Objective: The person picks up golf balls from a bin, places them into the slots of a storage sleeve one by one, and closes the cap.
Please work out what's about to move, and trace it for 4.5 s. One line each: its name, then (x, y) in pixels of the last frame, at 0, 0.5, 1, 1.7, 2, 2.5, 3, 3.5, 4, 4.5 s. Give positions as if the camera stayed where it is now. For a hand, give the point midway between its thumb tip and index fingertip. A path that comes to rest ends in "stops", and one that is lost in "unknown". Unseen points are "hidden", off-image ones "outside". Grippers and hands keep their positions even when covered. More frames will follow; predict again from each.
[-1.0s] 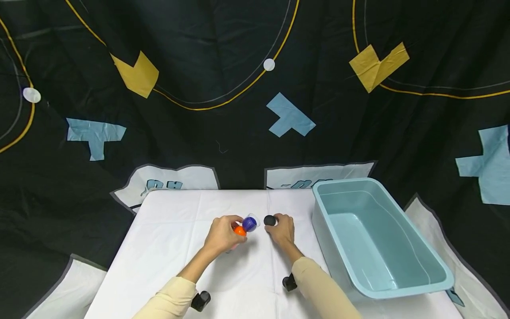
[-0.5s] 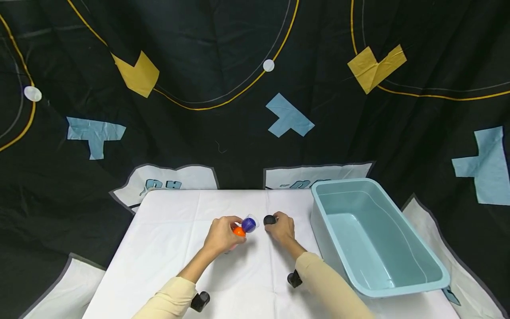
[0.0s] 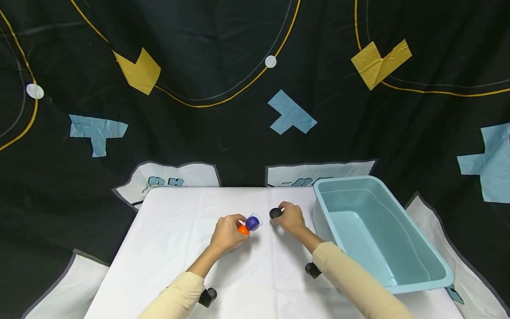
clear sleeve with colored golf balls: (245, 229) (252, 229) (258, 230) stops
black round cap: (276, 213) (276, 218) (279, 217) (270, 221) (270, 221) (267, 220) stops
left hand: (248, 231) (254, 230) (261, 232) stops
right hand: (276, 214) (279, 220) (279, 220) (268, 224) stops

